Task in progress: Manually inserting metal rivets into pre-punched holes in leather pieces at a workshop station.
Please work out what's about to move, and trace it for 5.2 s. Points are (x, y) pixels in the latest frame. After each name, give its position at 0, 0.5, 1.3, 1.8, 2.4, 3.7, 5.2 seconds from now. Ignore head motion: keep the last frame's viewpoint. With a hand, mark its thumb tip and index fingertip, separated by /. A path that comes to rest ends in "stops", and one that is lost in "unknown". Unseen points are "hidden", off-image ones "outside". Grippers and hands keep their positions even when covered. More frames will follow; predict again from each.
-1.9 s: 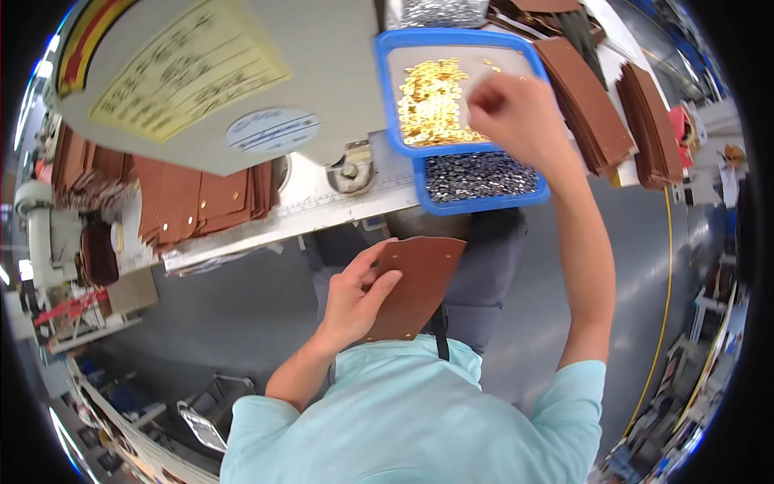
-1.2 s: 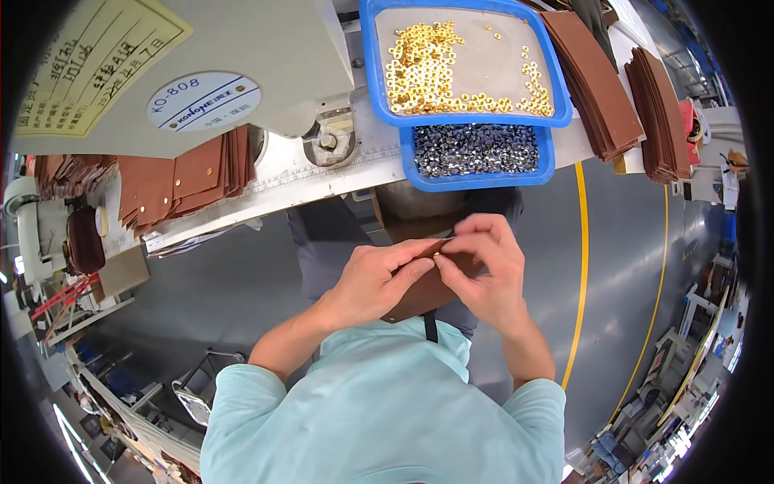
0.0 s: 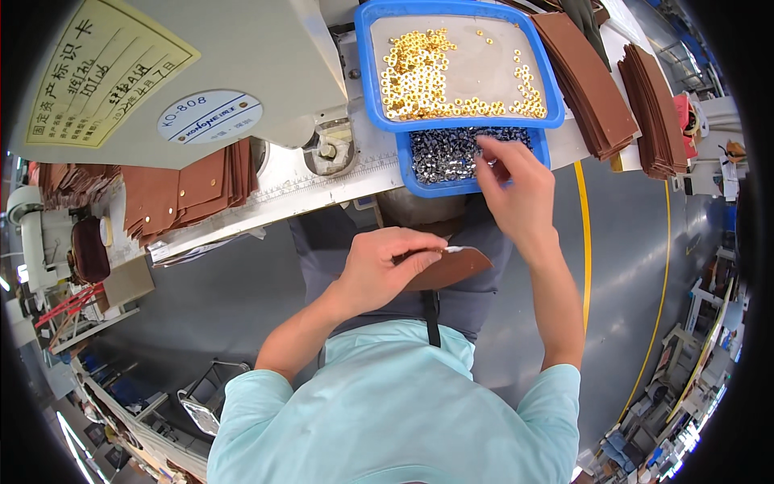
brown leather piece: (445, 269) (404, 264) (407, 275) (440, 271) hidden (421, 280) (415, 272)
left hand: (435, 256)/(439, 242) (438, 281)/(438, 270) (438, 278)/(436, 268) (433, 257)/(436, 245) (421, 229)/(414, 204) (420, 294)/(424, 262) (412, 250)/(424, 235)
right hand: (480, 162)/(477, 148) (460, 268)/(452, 262) (458, 269)/(445, 258) (445, 251)/(446, 230) (408, 199)/(408, 182) (420, 296)/(424, 265) (438, 248)/(434, 239)

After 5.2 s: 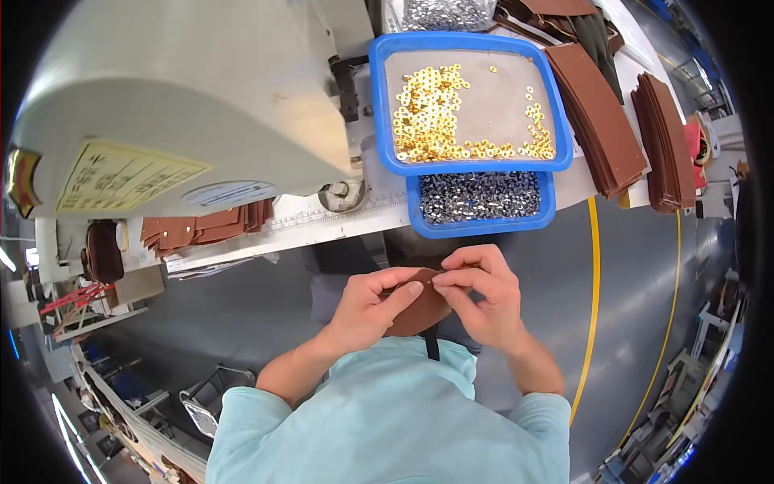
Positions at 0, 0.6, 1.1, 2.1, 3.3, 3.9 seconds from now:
brown leather piece: (417, 309) (424, 295) (425, 265) (415, 283) (426, 308) (406, 310)
left hand: (417, 288)/(429, 273) (429, 300)/(436, 279) (414, 290)/(420, 287) (413, 323)/(421, 318) (440, 320)/(429, 294) (412, 327)/(390, 315)
right hand: (441, 287)/(438, 280) (437, 293)/(446, 281) (479, 201)/(481, 194) (440, 318)/(432, 312) (446, 300)/(437, 298) (419, 309)/(411, 300)

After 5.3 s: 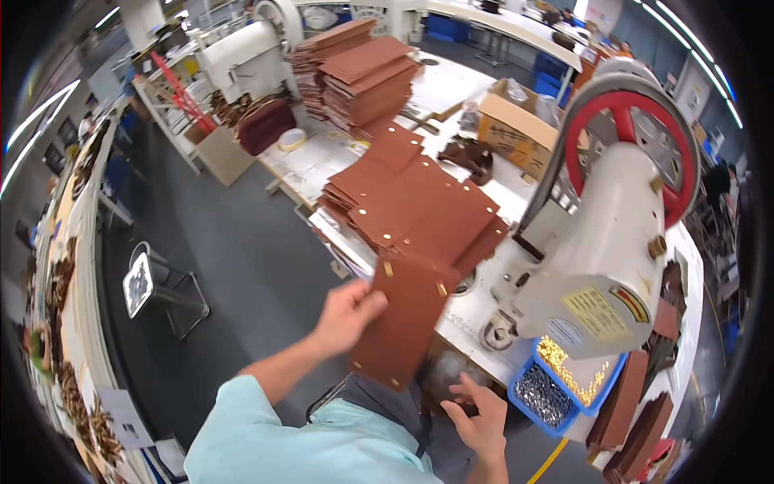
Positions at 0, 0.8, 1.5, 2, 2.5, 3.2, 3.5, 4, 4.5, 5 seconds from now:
brown leather piece: (403, 319) (465, 236) (469, 263) stops
brown leather piece: (624, 399) (624, 399) (628, 398) (629, 398) (615, 425) (470, 425) (470, 421) (497, 419) (490, 428) (500, 425)
left hand: (390, 299)/(393, 298) (435, 258)/(436, 251) (437, 429)/(427, 423) (452, 430)/(441, 424) (492, 434)/(510, 410) (480, 404)/(486, 396) (483, 402)/(491, 391) (491, 398)/(496, 394) (491, 410)/(503, 401) (485, 415)/(501, 405)
right hand: (442, 406)/(462, 378) (573, 430)/(582, 427) (598, 425)/(626, 420) (603, 425)/(629, 423) (576, 452)/(582, 445) (582, 351)/(585, 349) (587, 346)/(590, 344) (521, 426)/(528, 419) (502, 415)/(508, 413) (504, 413)/(518, 406)

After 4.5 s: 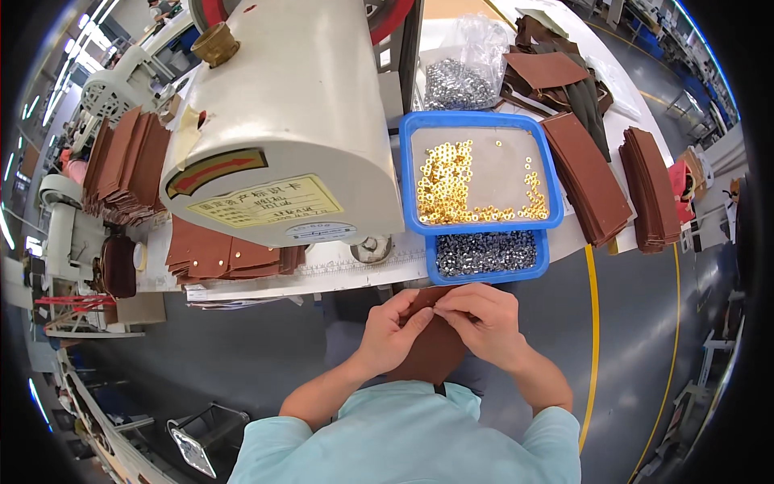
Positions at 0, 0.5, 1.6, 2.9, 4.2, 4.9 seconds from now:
brown leather piece: (429, 341) (439, 329) (422, 323) (407, 317) (430, 339) (426, 345)
left hand: (430, 312)/(436, 292) (432, 320)/(441, 296) (431, 333)/(436, 334) (434, 346)/(437, 342) (439, 352)/(436, 329) (404, 334)/(413, 311)
right hand: (442, 310)/(444, 305) (444, 305)/(448, 290) (487, 248)/(486, 241) (447, 344)/(443, 338) (429, 347)/(433, 335) (484, 144)/(488, 137)

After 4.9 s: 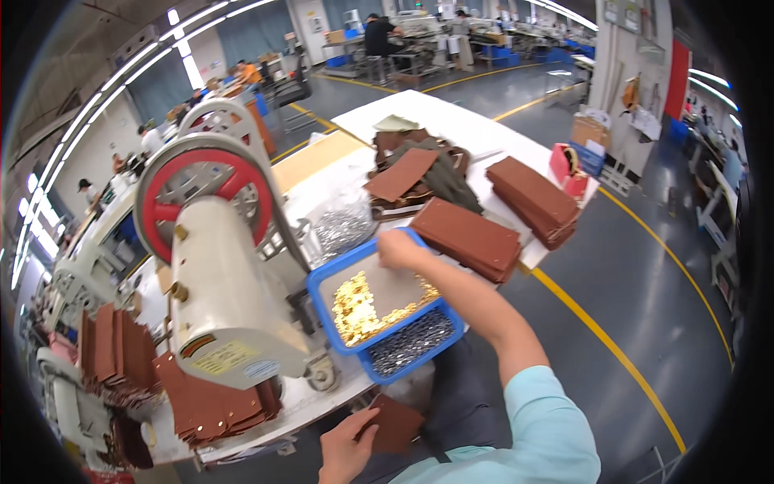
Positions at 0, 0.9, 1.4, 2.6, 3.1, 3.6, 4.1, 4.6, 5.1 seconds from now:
brown leather piece: (392, 426) (395, 407) (392, 414) (393, 404) (395, 405) (399, 411) (398, 420) stops
left hand: (376, 427)/(373, 408) (382, 394)/(381, 380) (394, 404)/(398, 394) (398, 422)/(395, 417) (401, 424)/(398, 418) (400, 421)/(396, 414) (399, 422)/(397, 413) (415, 427)/(404, 409) (403, 430)/(398, 418)
right hand: (387, 262)/(388, 255) (406, 391)/(400, 384) (401, 399)/(397, 390) (414, 400)/(410, 398) (415, 408)/(406, 406) (414, 407)/(403, 406) (411, 419)/(404, 408) (415, 415)/(412, 412) (404, 424)/(384, 405)

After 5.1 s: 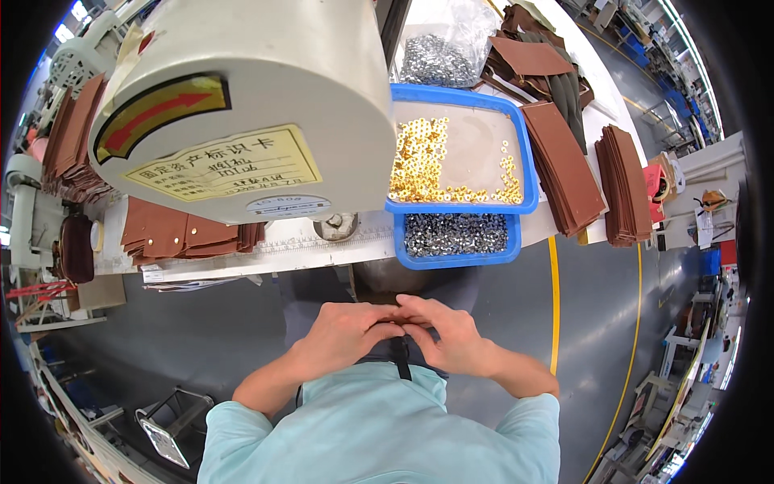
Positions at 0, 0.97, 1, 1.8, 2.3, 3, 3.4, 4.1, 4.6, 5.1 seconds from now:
brown leather piece: (397, 322) (417, 307) (416, 305) (408, 294) (406, 307) (417, 302) (395, 304) (395, 310) (406, 320) (410, 320)
left hand: (400, 335)/(398, 316) (392, 351)/(396, 321) (395, 342)/(397, 315) (390, 270)/(397, 260) (400, 280)/(408, 260) (412, 306)/(411, 294) (410, 319)/(408, 315) (409, 325)/(409, 321) (410, 323)/(409, 315) (409, 324)/(411, 313)
right hand: (405, 328)/(399, 298) (438, 290)/(431, 273) (433, 289)/(425, 272) (452, 159)/(449, 155) (417, 279)/(417, 271) (445, 255)/(436, 244) (444, 239)/(441, 232) (424, 313)/(417, 307) (421, 333)/(418, 309) (416, 326)/(417, 311)

